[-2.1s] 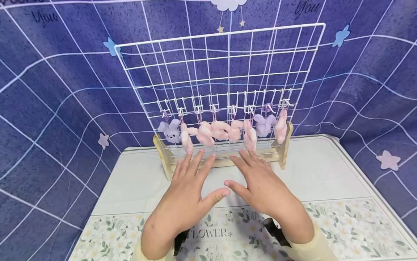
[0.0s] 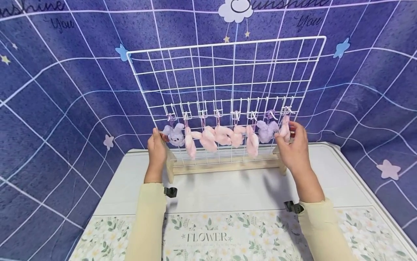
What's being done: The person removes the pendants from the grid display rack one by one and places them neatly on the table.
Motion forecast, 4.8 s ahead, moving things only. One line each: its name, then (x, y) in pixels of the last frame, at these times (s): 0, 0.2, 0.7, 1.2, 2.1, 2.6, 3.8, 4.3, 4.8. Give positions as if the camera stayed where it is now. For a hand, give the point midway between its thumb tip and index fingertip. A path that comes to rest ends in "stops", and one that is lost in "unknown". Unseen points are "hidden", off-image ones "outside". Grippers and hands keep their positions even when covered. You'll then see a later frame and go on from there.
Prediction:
pink plush bunny pendant: (285, 131) (284, 131) (289, 137) (288, 141) (277, 170) (276, 172) (273, 188) (272, 190) (277, 192)
right hand: (279, 128) (279, 129) (287, 128) (286, 128) (271, 169) (273, 174) (273, 194) (271, 197) (259, 162)

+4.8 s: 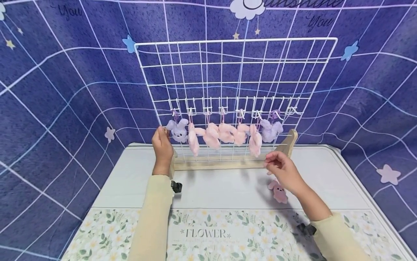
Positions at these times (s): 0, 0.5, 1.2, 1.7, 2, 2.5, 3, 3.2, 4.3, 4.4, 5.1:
purple plush bunny pendant: (270, 130) (270, 130) (270, 130) (274, 131) (277, 134) (278, 137) (279, 141) (275, 144) (266, 156) (266, 159) (263, 176)
right hand: (261, 161) (276, 143) (279, 139) (282, 137) (281, 139) (281, 142) (277, 141) (275, 143) (272, 155) (271, 158) (266, 172)

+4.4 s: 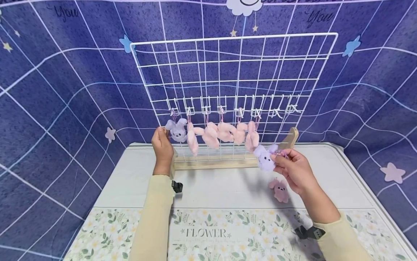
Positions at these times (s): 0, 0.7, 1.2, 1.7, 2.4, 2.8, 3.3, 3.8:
purple plush bunny pendant: (266, 158) (263, 175) (264, 184) (264, 188) stops
right hand: (271, 157) (266, 171) (265, 178) (264, 182) (265, 184) (268, 182) (273, 180) (260, 163)

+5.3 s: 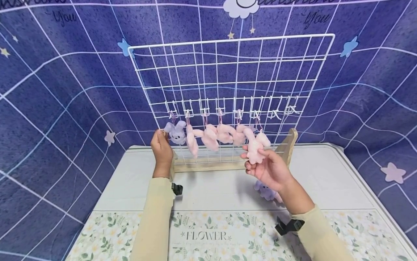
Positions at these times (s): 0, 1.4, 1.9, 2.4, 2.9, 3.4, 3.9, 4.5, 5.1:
pink plush bunny pendant: (255, 147) (255, 155) (260, 164) (256, 172) (254, 178) (251, 179) (249, 183) (252, 189) (253, 196)
right hand: (247, 148) (246, 153) (250, 166) (248, 176) (249, 183) (247, 183) (246, 186) (252, 186) (240, 174)

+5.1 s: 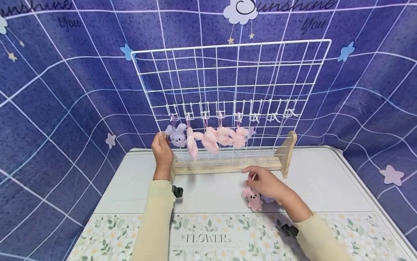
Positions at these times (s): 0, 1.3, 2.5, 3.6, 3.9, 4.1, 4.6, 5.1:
pink plush bunny pendant: (240, 138) (241, 137) (243, 144) (245, 151) (244, 152) (243, 154) (244, 159) (239, 165)
right hand: (240, 176) (239, 141) (238, 148) (237, 154) (237, 155) (238, 158) (238, 153) (233, 160)

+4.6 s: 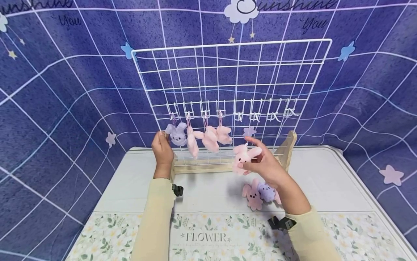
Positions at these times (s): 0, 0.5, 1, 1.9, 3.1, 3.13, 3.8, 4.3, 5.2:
pink plush bunny pendant: (244, 159) (239, 165) (236, 168) (237, 182) (239, 199) stops
right hand: (238, 152) (234, 159) (233, 161) (231, 172) (232, 188) (232, 188) (233, 189) (232, 188) (223, 149)

